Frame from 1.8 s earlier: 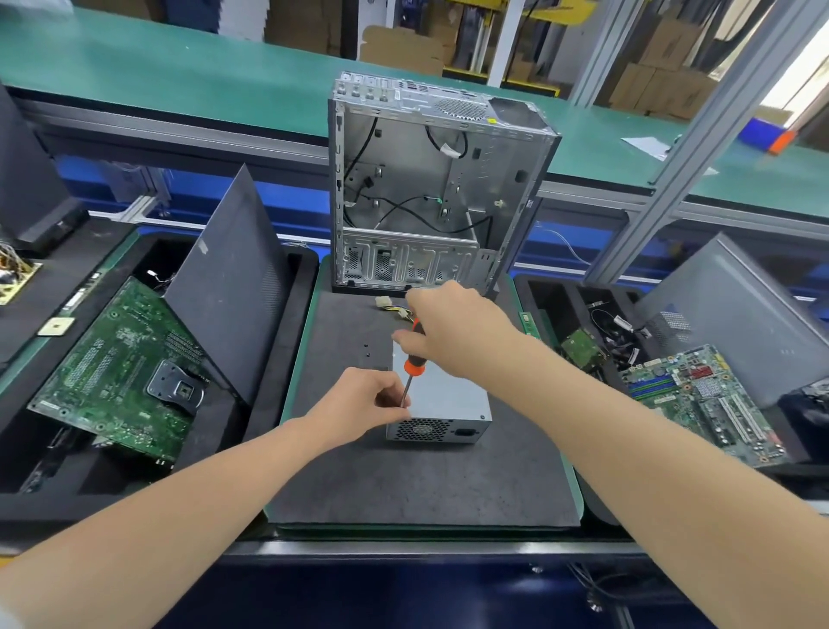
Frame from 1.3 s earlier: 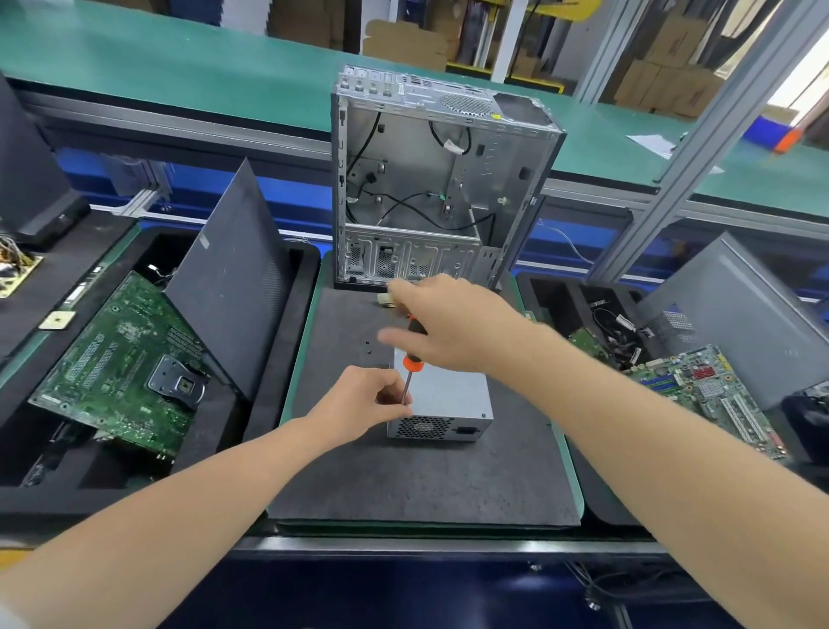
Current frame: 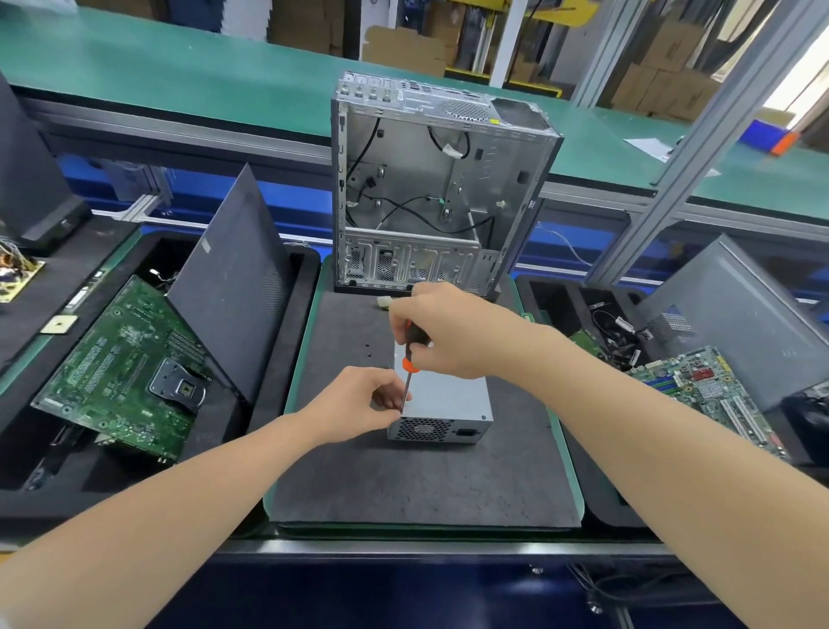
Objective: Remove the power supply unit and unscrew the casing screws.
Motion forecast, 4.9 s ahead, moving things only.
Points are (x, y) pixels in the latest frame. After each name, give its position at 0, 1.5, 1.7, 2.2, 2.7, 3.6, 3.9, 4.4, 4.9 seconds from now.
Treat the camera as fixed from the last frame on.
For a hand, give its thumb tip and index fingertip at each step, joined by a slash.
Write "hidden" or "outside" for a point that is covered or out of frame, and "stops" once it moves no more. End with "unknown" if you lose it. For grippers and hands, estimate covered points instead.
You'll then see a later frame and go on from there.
orange and black screwdriver: (411, 363) (427, 324) (429, 323) (457, 340) (523, 374) (516, 376) (512, 371) (511, 370) (519, 371)
small black screw: (400, 412) (363, 356) stops
left hand: (395, 412)/(405, 403) (356, 361)/(357, 359) (358, 359)/(358, 355) (386, 343)/(403, 339) (444, 405)/(487, 409) (445, 405)/(487, 411) (490, 413)/(499, 410) (489, 415)/(484, 413) (489, 417)/(488, 415)
right hand: (415, 347)/(405, 341) (438, 318)/(427, 312) (439, 317)/(429, 311) (462, 325)/(455, 321) (517, 351)/(527, 347) (513, 352)/(517, 350) (514, 359)/(501, 344) (500, 330)/(535, 332) (541, 364)/(527, 368)

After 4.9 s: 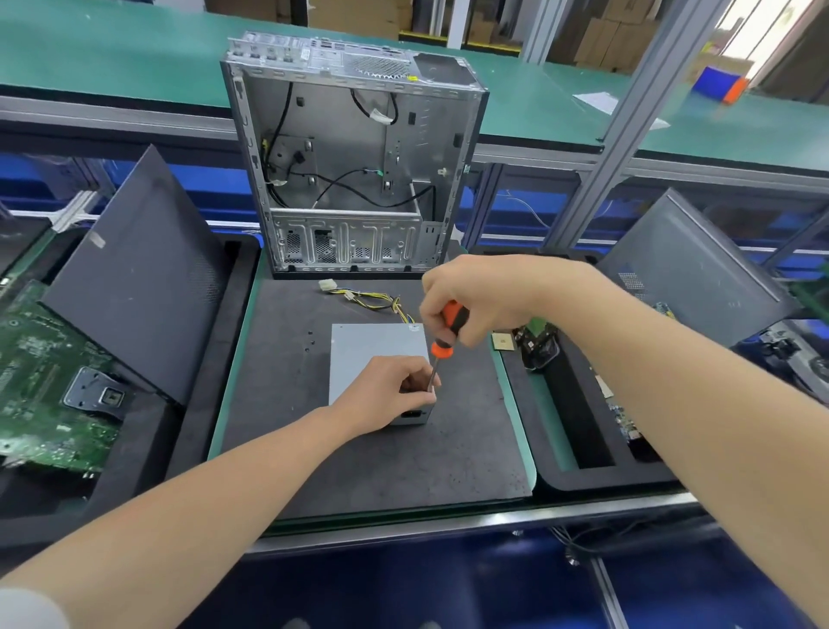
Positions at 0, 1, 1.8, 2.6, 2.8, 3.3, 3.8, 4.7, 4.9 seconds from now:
right hand: (465, 338)/(449, 344) (412, 308)/(451, 301) (417, 313)/(453, 302) (414, 318)/(436, 311) (417, 294)/(460, 301) (451, 347)/(431, 353) (430, 320)/(434, 323) (440, 337)/(428, 335) (437, 348)/(421, 347)

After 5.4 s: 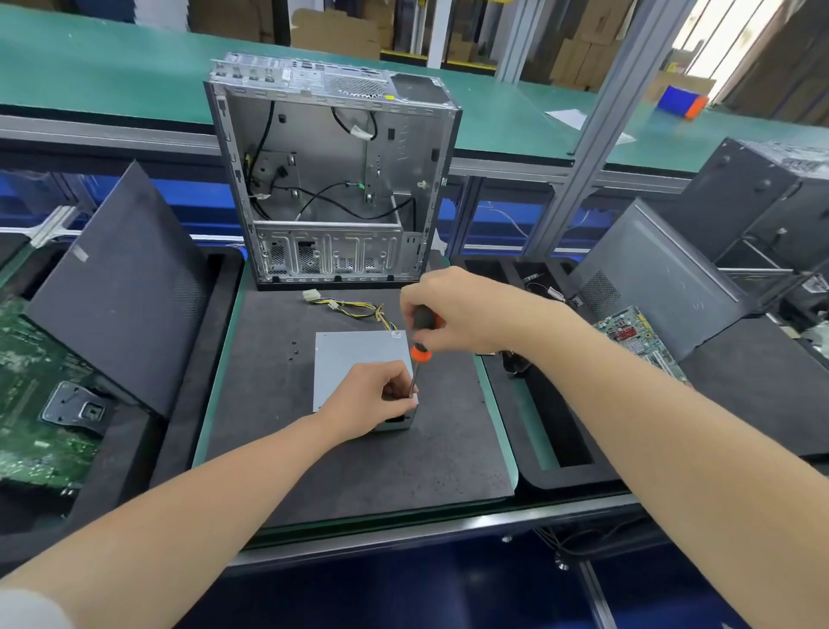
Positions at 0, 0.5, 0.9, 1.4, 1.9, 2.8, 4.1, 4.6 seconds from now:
orange and black screwdriver: (421, 353) (415, 359) (412, 357) (414, 353) (414, 354) (347, 309) (435, 319) (466, 385)
small black screw: (411, 397) (410, 400) (410, 397) (409, 399) (410, 399) (310, 333) (292, 364) (292, 364)
left hand: (411, 399)/(402, 397) (402, 404)/(402, 400) (410, 400)/(410, 400) (408, 407)/(404, 400) (409, 404)/(405, 403) (306, 339)/(306, 339) (417, 330)/(433, 314) (443, 383)/(456, 366)
right hand: (423, 338)/(419, 330) (389, 316)/(422, 311) (419, 345)/(397, 351) (410, 333)/(401, 325) (407, 331)/(400, 323) (359, 312)/(373, 298) (443, 328)/(462, 338) (452, 392)/(466, 385)

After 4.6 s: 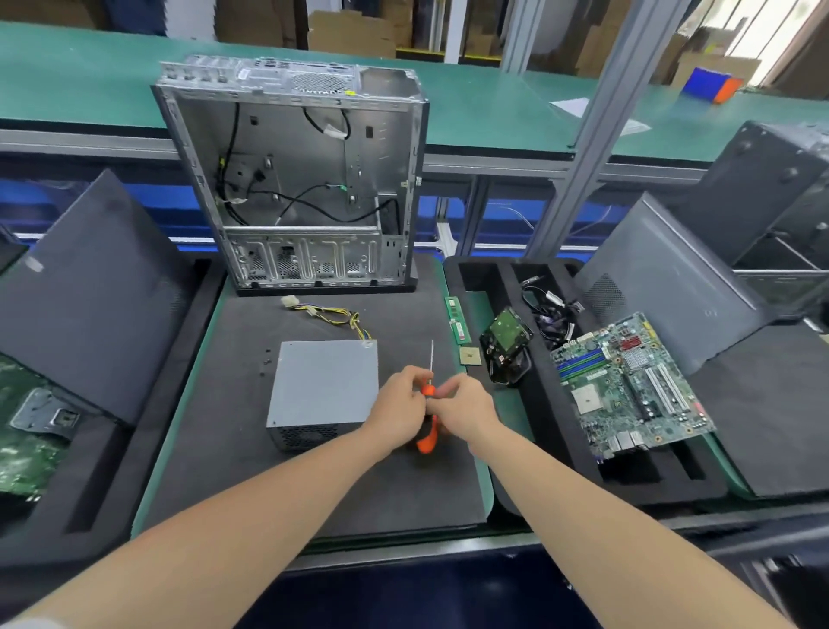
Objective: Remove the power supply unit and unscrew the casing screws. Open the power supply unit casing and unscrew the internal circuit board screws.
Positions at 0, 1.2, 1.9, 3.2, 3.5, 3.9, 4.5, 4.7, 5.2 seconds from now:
orange and black screwdriver: (429, 402) (402, 425) (402, 425) (402, 425) (402, 425) (402, 425) (402, 425) (402, 425) (275, 407)
power supply unit with cables: (324, 393) (340, 384) (325, 360) (324, 380) (311, 381) (305, 372) (300, 320) (332, 306) (389, 314)
gray metal power supply cover: (324, 383) (341, 374) (327, 360) (325, 368) (312, 367) (305, 358) (303, 320) (333, 306) (390, 314)
left hand: (412, 398)/(429, 378) (284, 385)/(297, 384) (294, 320)/(299, 312) (301, 352)/(279, 341) (326, 414)/(291, 338) (313, 390)/(278, 321) (266, 323)/(287, 322) (305, 349)/(313, 359) (274, 433)/(277, 413)
right hand: (421, 407)/(438, 400) (344, 336)/(372, 353) (370, 316)/(370, 354) (358, 340)/(369, 352) (328, 414)/(317, 322) (323, 390)/(324, 313) (325, 321)/(357, 288) (356, 308)/(389, 292) (409, 317)/(430, 328)

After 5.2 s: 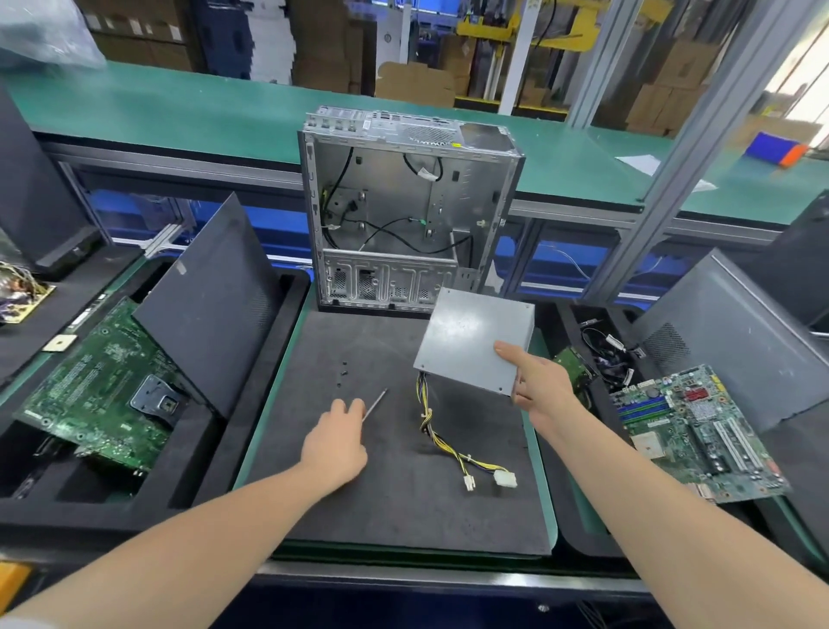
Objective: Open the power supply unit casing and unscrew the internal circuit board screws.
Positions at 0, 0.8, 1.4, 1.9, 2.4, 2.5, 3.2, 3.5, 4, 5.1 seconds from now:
orange and black screwdriver: (365, 415) hidden hidden (342, 431) stops
power supply unit with cables: (474, 341) (491, 343) (446, 370) (455, 385) (457, 386) (457, 386) (457, 386) (456, 386) (447, 395) (439, 443)
gray metal power supply cover: (474, 341) (492, 342) (447, 355) (457, 369) (458, 369) (459, 370) (458, 372) (459, 368) (450, 393) (440, 425)
left hand: (354, 440)/(357, 422) (422, 301)/(445, 342) (409, 342)/(404, 335) (428, 351)/(415, 339) (424, 355)/(413, 345) (425, 356)/(414, 346) (417, 354)/(409, 343) (443, 372)/(422, 352) (442, 351)/(409, 369) (376, 397)/(412, 372)
right hand: (495, 346)/(505, 358) (500, 373)/(506, 361) (489, 374)/(479, 380) (494, 343)/(487, 361) (484, 363)/(475, 352) (483, 362)/(474, 352) (489, 357)/(476, 361) (466, 395)/(479, 357) (465, 381)/(487, 370) (390, 455)/(431, 368)

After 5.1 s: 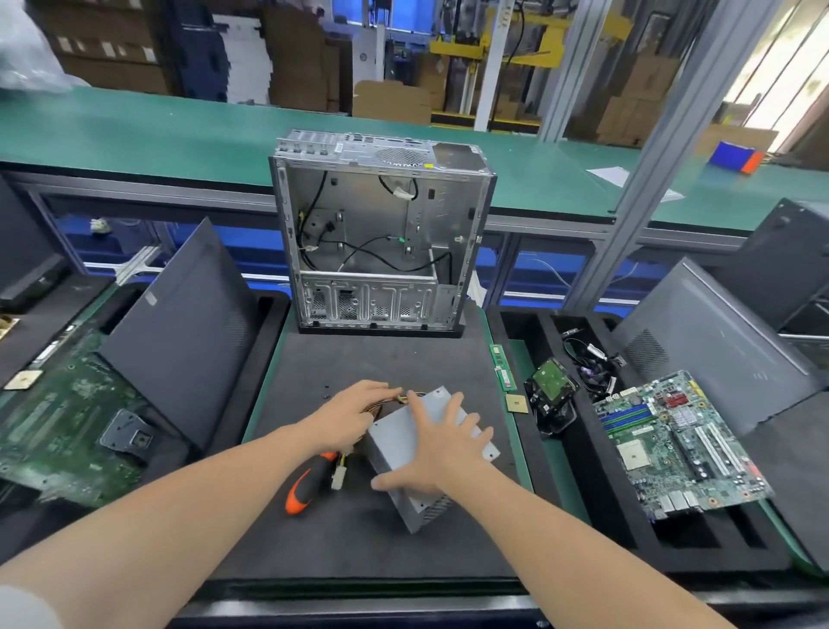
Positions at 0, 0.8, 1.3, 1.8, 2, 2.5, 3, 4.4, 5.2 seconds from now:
gray metal power supply cover: (425, 447) (421, 443) (421, 421) (405, 336) (387, 337) (336, 331) (302, 347) (329, 363) (329, 366)
left hand: (358, 422)/(394, 394) (401, 517)/(394, 397) (416, 499)/(384, 374) (364, 356)/(376, 360) (354, 339)/(377, 356) (297, 320)/(303, 323) (269, 320)/(264, 307) (302, 338)/(304, 314) (378, 406)/(391, 398)
right hand: (373, 483)/(413, 389) (368, 439)/(431, 396) (384, 409)/(440, 369) (415, 280)/(413, 324) (401, 285)/(380, 328) (374, 307)/(368, 316) (346, 384)/(348, 384) (333, 410)/(326, 411) (419, 405)/(405, 405)

